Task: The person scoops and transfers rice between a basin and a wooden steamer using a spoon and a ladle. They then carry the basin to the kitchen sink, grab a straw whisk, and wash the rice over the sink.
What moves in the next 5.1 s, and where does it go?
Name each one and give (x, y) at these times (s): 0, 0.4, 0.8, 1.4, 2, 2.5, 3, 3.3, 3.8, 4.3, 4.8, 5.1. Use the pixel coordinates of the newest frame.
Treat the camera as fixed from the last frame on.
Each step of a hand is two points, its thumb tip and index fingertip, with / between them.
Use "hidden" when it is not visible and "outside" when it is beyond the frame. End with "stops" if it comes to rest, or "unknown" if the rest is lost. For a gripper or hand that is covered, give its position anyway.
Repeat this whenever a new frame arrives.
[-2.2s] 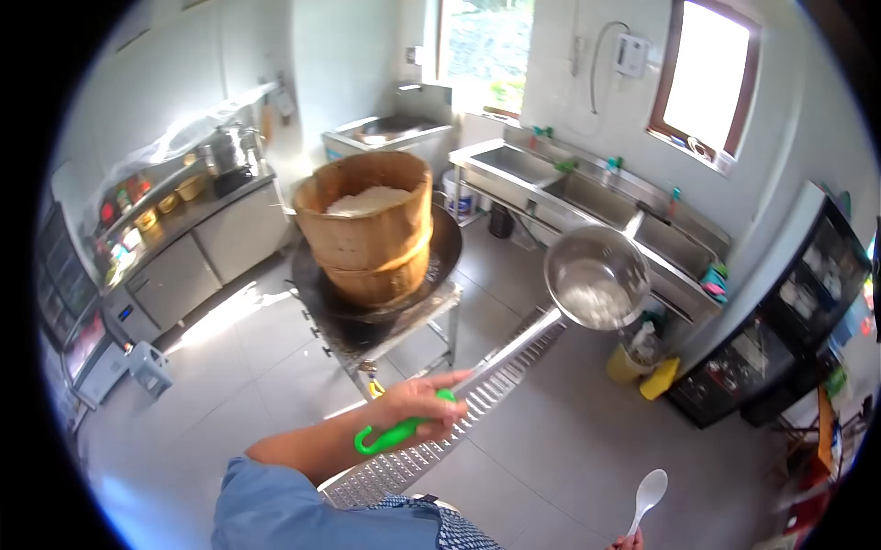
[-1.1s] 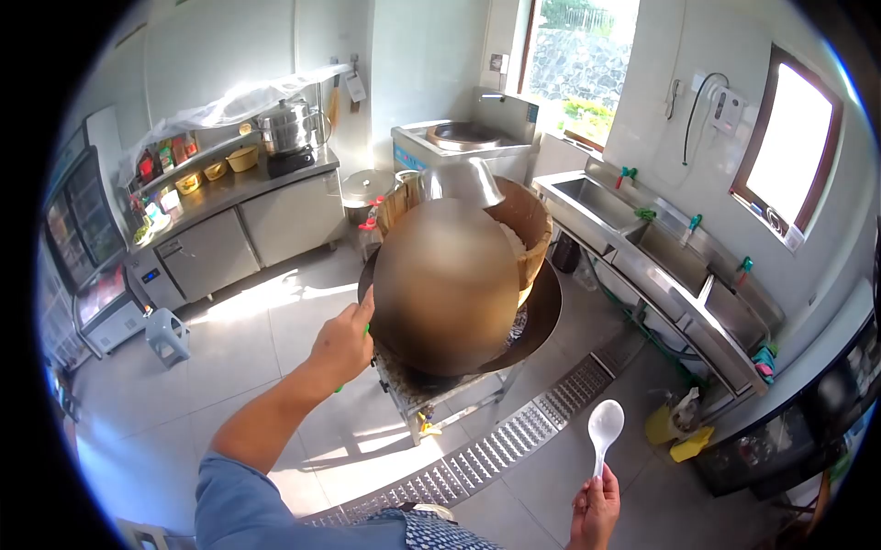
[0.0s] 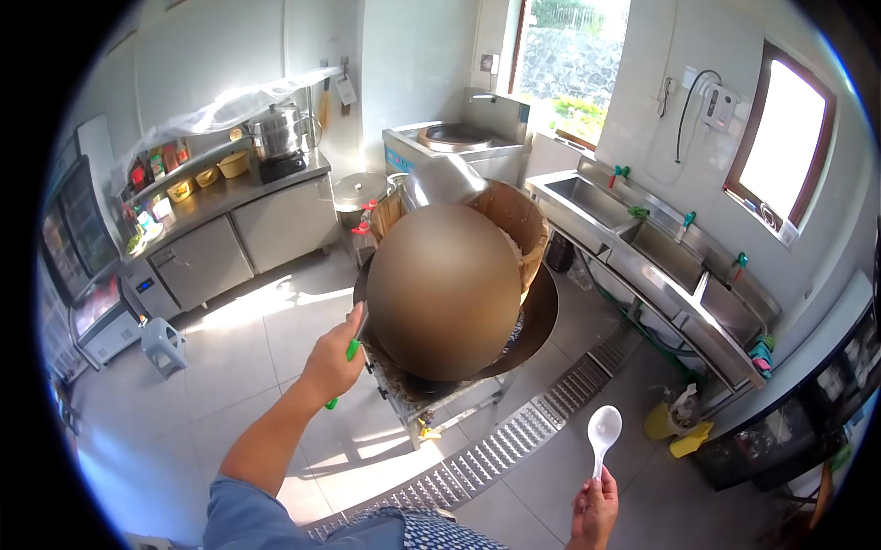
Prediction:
steel ladle with green handle: (439, 187) (438, 196) (426, 198) (403, 184) (440, 170) (621, 284) (721, 543) (775, 510) (607, 190) hidden hidden hidden
white plastic rice spoon: (603, 436) (590, 417) (589, 416) (578, 404) (590, 401) (641, 453) outside hidden outside outside (678, 534) outside
left hand: (359, 347)/(359, 302) (346, 349)/(354, 305) (361, 352)/(356, 314) (347, 331)/(354, 296) (378, 353)/(373, 304) (505, 425)/(518, 389) outside outside (596, 389)/(591, 334) (419, 280)/(429, 259) (371, 276)/(383, 233) (523, 409)/(539, 398)
right hand: (597, 478)/(599, 467) (587, 461)/(589, 449) (586, 460)/(588, 448) (575, 449)/(576, 437) (584, 447)/(584, 436) (594, 486)/(596, 480) outside outside outside outside (634, 548)/(631, 541) outside

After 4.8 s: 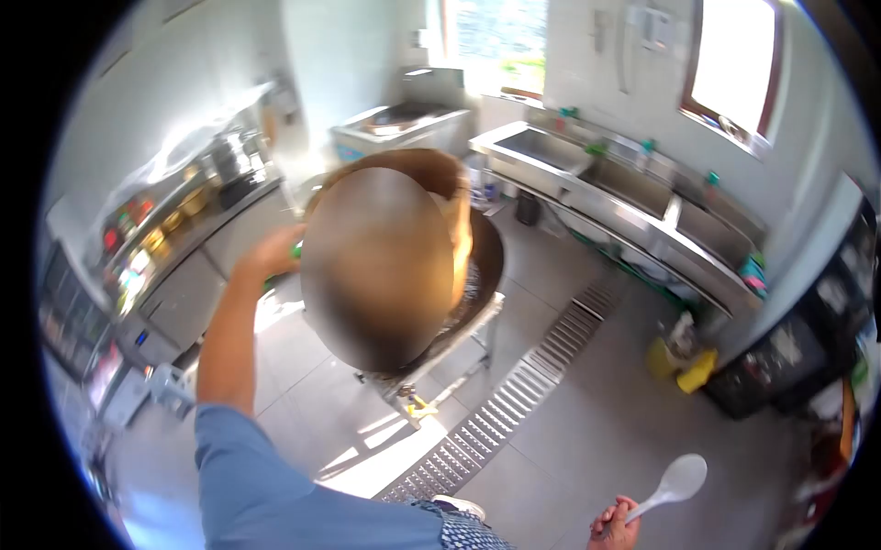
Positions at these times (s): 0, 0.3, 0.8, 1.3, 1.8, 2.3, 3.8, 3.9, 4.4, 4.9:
white plastic rice spoon: (673, 485) (657, 517) hidden hidden hidden hidden (653, 235) (670, 204) (631, 176) (641, 166)
blue plastic basin with rice: outside outside outside hidden hidden (755, 536) (682, 225) (676, 215) (652, 168) (658, 163)
left hand: (300, 270)/(304, 227) (466, 368)/(479, 354) outside outside outside (716, 522)/(733, 484) (655, 241)/(639, 221) (650, 231)/(637, 210) (633, 182)/(623, 168) (639, 176)/(627, 162)
right hand: (623, 504)/(620, 497) (613, 522)/(603, 518) unknown

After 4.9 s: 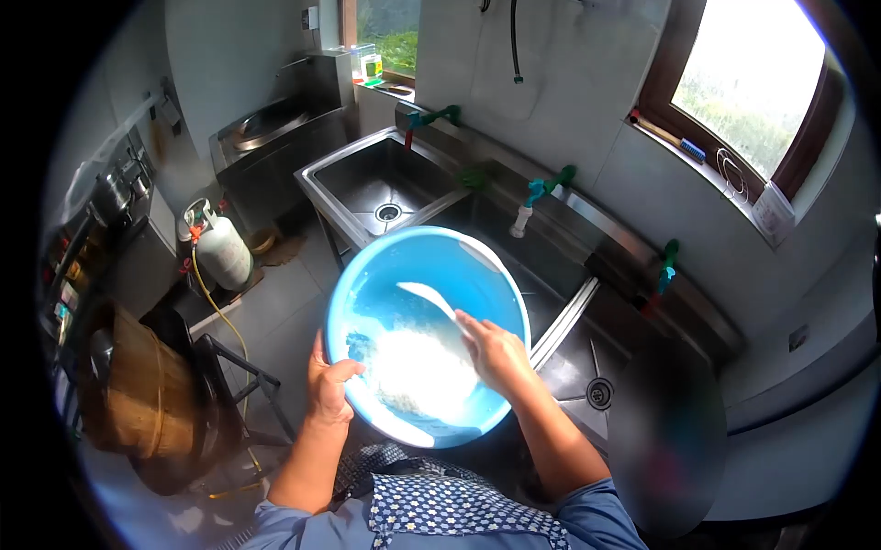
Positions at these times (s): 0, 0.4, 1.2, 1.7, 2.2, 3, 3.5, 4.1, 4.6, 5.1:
white plastic rice spoon: (434, 298) (454, 259) (429, 274) (442, 253) (431, 234) (433, 258) (356, 266) (338, 269) (339, 289) (298, 314)
blue plastic basin with rice: (428, 337) (398, 268) (387, 223) (398, 233) (388, 244) (368, 257) (356, 260) (319, 278) (306, 290) (294, 294)
left hand: (359, 370)/(352, 319) (354, 298)/(345, 260) (356, 261)/(333, 237) (371, 278)/(343, 254) (362, 295)/(333, 275) (345, 309)/(317, 289) (332, 311)/(308, 282) (300, 326)/(279, 298) (283, 332)/(262, 301) (272, 339)/(251, 314)
right hand: (467, 339)/(461, 315) (484, 292)/(470, 269) (468, 300)/(453, 281) (481, 276)/(459, 259) (462, 262)/(452, 242) (466, 286)/(456, 270) (387, 280)/(372, 264) (365, 291)/(352, 279) (360, 314)/(350, 302) (344, 329)/(316, 309)

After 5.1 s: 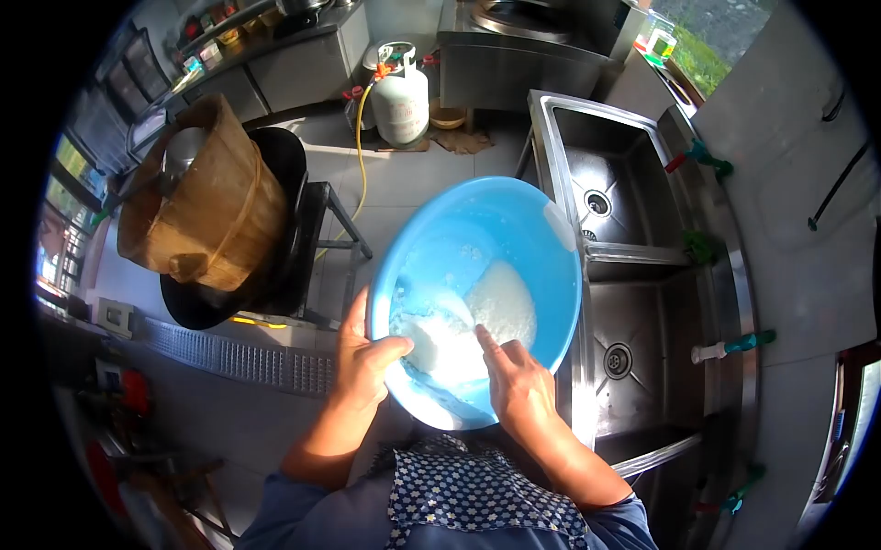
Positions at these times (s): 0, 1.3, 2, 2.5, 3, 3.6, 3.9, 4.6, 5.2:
white plastic rice spoon: (458, 308) (414, 460) (205, 523) (191, 507) (144, 461) (102, 427) (112, 444) outside outside
blue plastic basin with rice: (475, 302) (325, 490) outside (188, 540) (145, 493) (124, 493) (144, 532) outside outside
left hand: (407, 343)/(397, 278) (299, 541)/(262, 490) outside outside (158, 519)/(153, 515) (138, 518)/(140, 525) unknown
right hand: (498, 369)/(485, 326) (478, 489)/(462, 472) (245, 533)/(238, 522) (218, 507)/(213, 500) (161, 459)/(162, 457) (112, 415)/(114, 420) (118, 428)/(121, 433) outside outside

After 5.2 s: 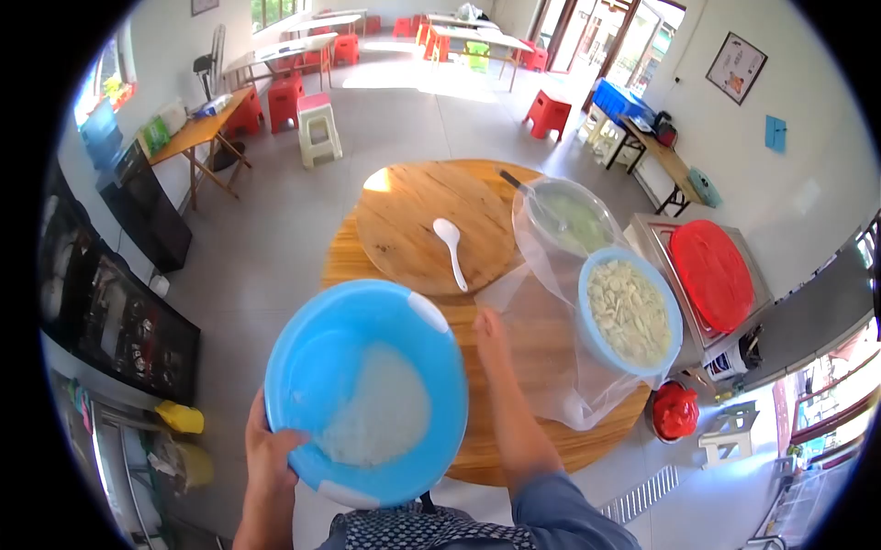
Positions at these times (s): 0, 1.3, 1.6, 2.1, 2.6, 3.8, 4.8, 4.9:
blue plastic basin with rice: (366, 393) (692, 541) outside outside hidden hidden hidden hidden
left hand: (304, 436)/(285, 377) (680, 517)/(677, 505) outside outside unknown
right hand: (477, 320)/(481, 312) outside outside outside outside unknown

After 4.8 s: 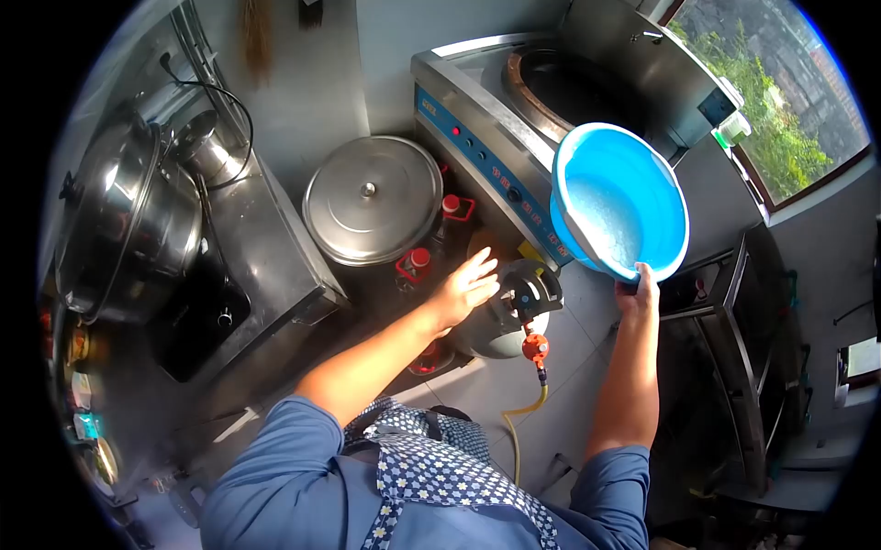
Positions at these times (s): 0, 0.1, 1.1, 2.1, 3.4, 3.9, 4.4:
blue plastic basin with rice: (619, 203) (620, 198) (612, 198) (609, 191) hidden hidden (600, 172)
straw whisk with black binding: (257, 41) (257, 41) (257, 41) (257, 41) hidden hidden (311, 70)
left hand: (494, 284)/(486, 250) (441, 295)/(437, 266) (335, 56)/(320, 55) (366, 256)/(349, 230) unknown
right hand: (636, 262)/(638, 262) (638, 257)/(639, 256) (643, 260)/(640, 256) (642, 247)/(639, 243) unknown

